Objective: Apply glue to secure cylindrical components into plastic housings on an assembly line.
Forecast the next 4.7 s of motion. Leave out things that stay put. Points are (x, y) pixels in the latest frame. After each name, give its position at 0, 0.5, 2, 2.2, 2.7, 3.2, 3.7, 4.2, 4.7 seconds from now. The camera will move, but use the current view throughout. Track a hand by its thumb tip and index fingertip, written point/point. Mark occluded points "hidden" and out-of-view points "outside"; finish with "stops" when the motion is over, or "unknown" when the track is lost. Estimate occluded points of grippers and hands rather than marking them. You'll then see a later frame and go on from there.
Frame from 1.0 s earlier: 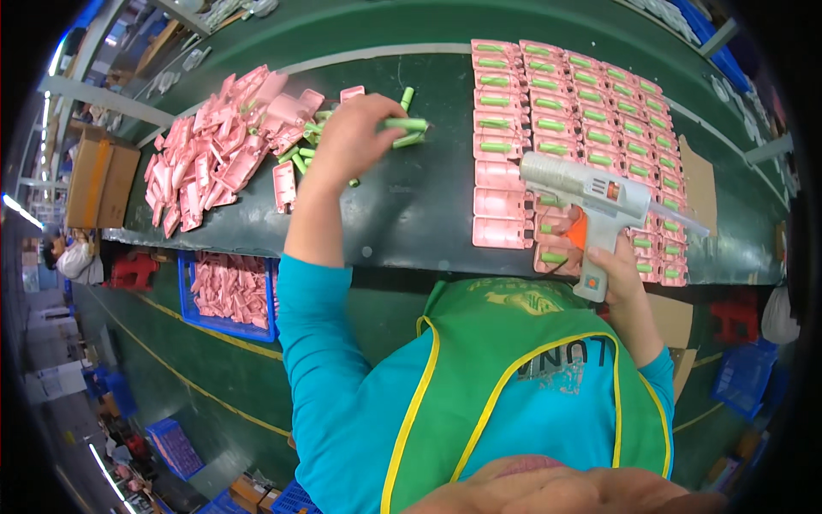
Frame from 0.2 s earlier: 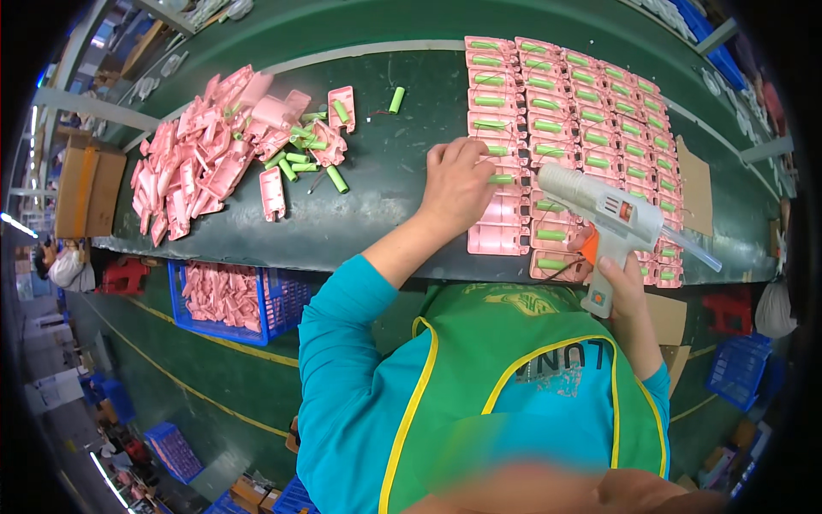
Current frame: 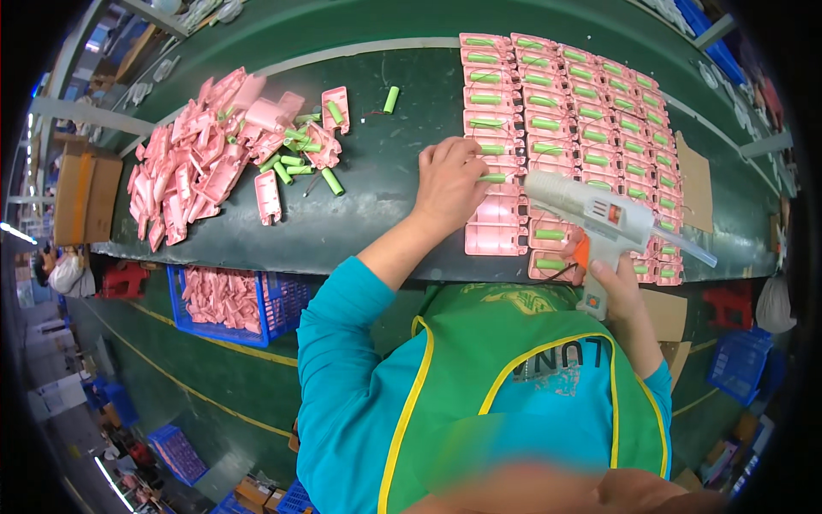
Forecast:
white hot glue gun: (598, 216) (580, 203) (576, 233) (583, 232) (583, 226) (581, 230) (605, 221) (575, 259) (570, 259)
green cylindrical battery: (390, 99) (390, 99) (390, 99) (390, 99) (390, 99) (390, 99) (392, 96) (382, 145) (401, 218)
left hand: (486, 186)/(484, 176) (484, 184)/(482, 179) (466, 218)/(466, 205) (478, 220)/(481, 207) (473, 211)/(474, 209) (471, 211)/(474, 205) (396, 100)/(382, 95) (393, 150)/(386, 137) (410, 221)/(405, 211)
right hand: (596, 261)/(587, 226) (578, 245)/(567, 225) (571, 279)/(567, 249) (585, 279)/(572, 250) (589, 271)/(574, 244) (589, 270)/(573, 251) (613, 271)/(587, 235) (585, 309)/(566, 262) (570, 308)/(564, 279)

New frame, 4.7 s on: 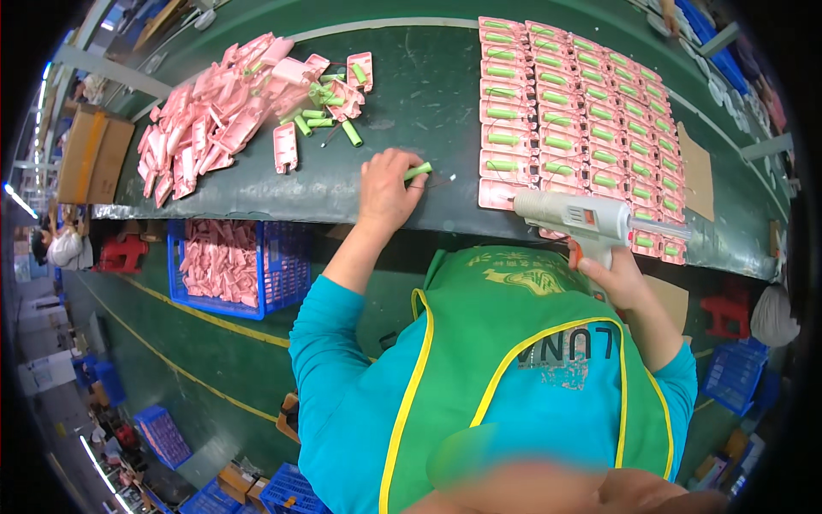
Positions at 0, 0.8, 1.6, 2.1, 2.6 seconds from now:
white hot glue gun: (581, 218) (595, 215) (632, 196) (655, 163) (666, 170)
green cylindrical battery: (417, 171) (508, 200) stops
green cylindrical battery: (352, 132) (352, 132) (352, 132) (382, 112) (386, 98)
left hand: (425, 178)/(421, 166) (496, 203)/(500, 196) (408, 160)/(416, 150) (388, 122)/(381, 108) (275, 162)/(283, 149)
right hand: (581, 264)/(574, 241) (604, 258)/(586, 234) (641, 242)/(615, 214) (658, 209)/(635, 177) (667, 218)/(642, 181)

